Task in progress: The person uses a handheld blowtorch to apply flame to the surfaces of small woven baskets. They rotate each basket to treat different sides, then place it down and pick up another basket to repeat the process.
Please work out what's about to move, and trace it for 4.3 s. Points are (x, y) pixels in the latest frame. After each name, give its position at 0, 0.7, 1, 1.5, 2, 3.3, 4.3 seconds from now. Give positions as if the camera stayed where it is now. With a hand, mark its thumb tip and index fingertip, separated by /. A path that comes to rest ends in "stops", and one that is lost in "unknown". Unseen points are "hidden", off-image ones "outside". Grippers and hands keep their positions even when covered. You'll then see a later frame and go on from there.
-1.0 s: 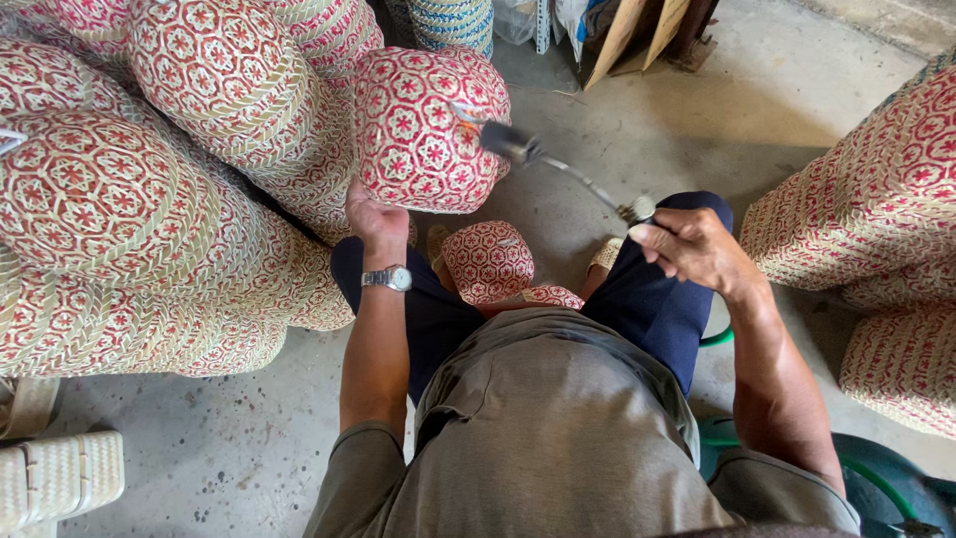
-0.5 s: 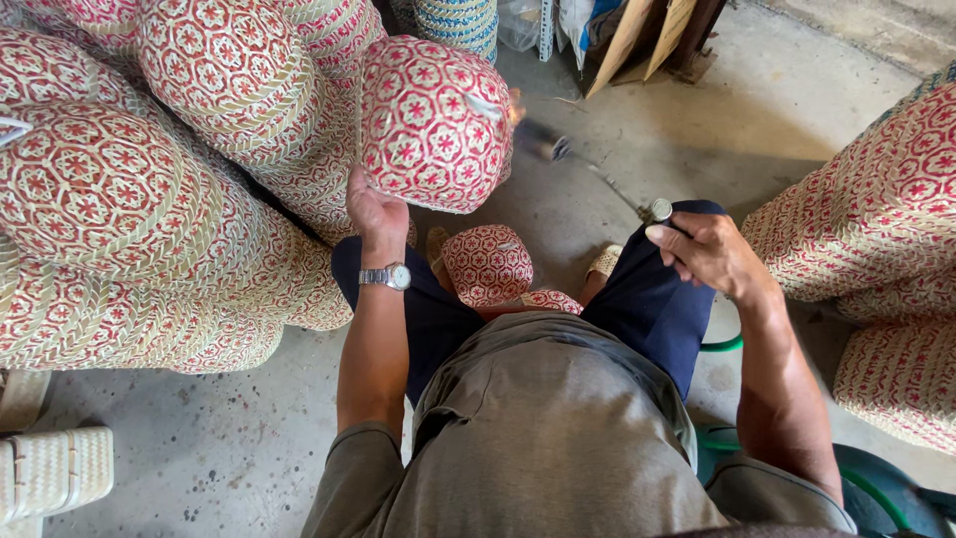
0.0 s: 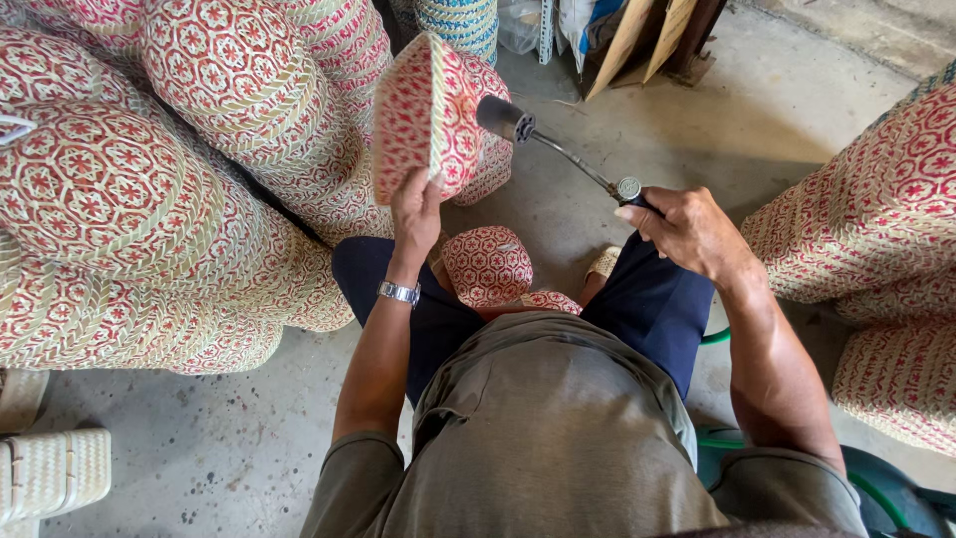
red and cream square woven basket: (430, 120) (442, 118) (473, 130) (531, 151) (566, 239) (452, 112) (424, 112)
handheld gas blowtorch: (578, 161) (591, 105) (578, 96) (604, 67) (582, 127) (520, 180) (531, 199)
left hand: (440, 177)/(443, 185) (464, 220)/(468, 211) (494, 229)/(499, 218) (588, 248)/(589, 228) (508, 199)/(508, 164) (450, 194)/(410, 168) (444, 202)/(388, 186)
right hand: (622, 216)/(645, 226) (632, 155)/(659, 171) (597, 156)/(631, 155) (606, 158)/(632, 163) (614, 192)/(637, 173) (548, 225)/(575, 225) (569, 241)/(592, 243)

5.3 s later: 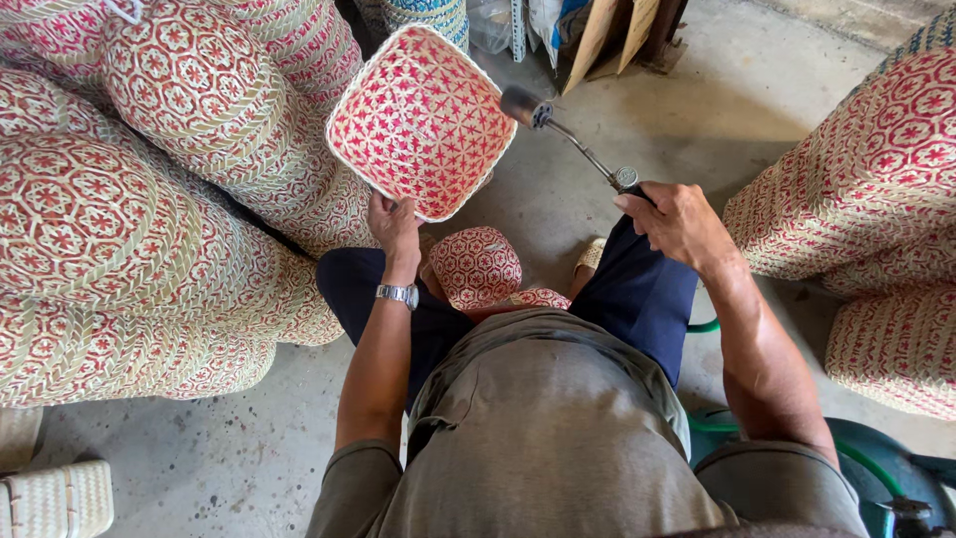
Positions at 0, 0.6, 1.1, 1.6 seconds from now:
red and cream square woven basket: (423, 124) (466, 147) (506, 159) (466, 153)
handheld gas blowtorch: (583, 149) (572, 135) (519, 172) (621, 187)
left hand: (412, 199)/(399, 182) (427, 204)/(428, 195) (451, 200)/(454, 198) (413, 184)/(415, 175)
right hand: (619, 202)/(640, 223) (606, 190)/(631, 197) (566, 216)/(585, 215) (647, 239)/(666, 263)

